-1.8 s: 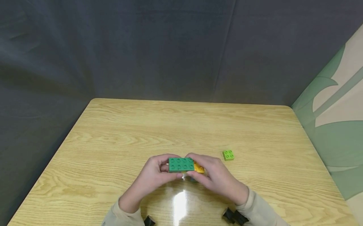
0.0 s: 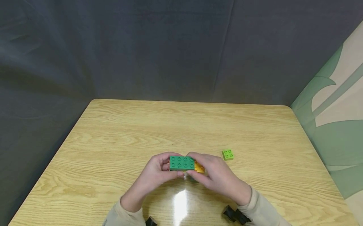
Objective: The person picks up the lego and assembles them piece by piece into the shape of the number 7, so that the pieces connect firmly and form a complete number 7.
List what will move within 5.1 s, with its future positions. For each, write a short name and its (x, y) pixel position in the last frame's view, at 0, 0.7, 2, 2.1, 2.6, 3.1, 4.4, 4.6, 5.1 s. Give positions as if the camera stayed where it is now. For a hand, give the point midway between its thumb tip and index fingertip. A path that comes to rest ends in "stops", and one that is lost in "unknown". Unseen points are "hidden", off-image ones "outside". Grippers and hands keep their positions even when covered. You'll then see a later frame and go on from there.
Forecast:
left hand: (187, 167) (187, 167) (184, 158) (184, 159) (185, 166) (186, 166) (185, 164) stops

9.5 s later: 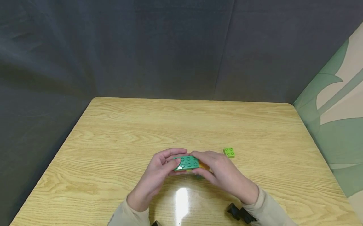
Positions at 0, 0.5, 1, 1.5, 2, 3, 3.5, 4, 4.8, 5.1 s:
right hand: (194, 164) (193, 163) (194, 163) (197, 162) (198, 162) (210, 159) (226, 152) (233, 150) stops

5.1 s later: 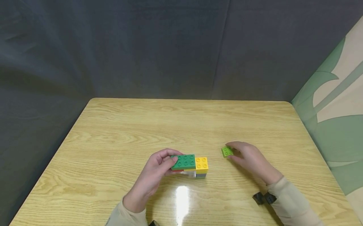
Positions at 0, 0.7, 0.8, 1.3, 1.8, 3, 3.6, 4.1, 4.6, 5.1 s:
lime green square lego brick: (227, 151) (226, 152) (225, 152) (220, 151) (215, 151) (203, 160) stops
right hand: (231, 151) (231, 152) (230, 151) (226, 151) (221, 153) (208, 160) (205, 162) stops

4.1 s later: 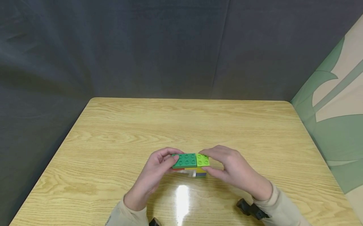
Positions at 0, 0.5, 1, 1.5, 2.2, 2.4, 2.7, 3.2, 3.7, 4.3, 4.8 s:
multicolored lego assembly: (192, 164) (193, 163) (192, 163) (192, 164) (193, 164) (193, 164) (193, 164) (193, 164) (193, 164) (193, 164) (196, 157)
lime green square lego brick: (202, 160) (204, 160) (204, 160) (204, 160) (204, 160) (204, 160) (204, 160) (204, 160) (204, 160) (205, 160) (205, 151)
left hand: (185, 156) (187, 157) (188, 158) (189, 159) (190, 160) (190, 160) (190, 159) (189, 158) (189, 157) (188, 156) (183, 147)
right hand: (205, 162) (206, 162) (205, 162) (205, 162) (205, 162) (205, 162) (205, 162) (206, 162) (206, 162) (206, 162) (208, 152)

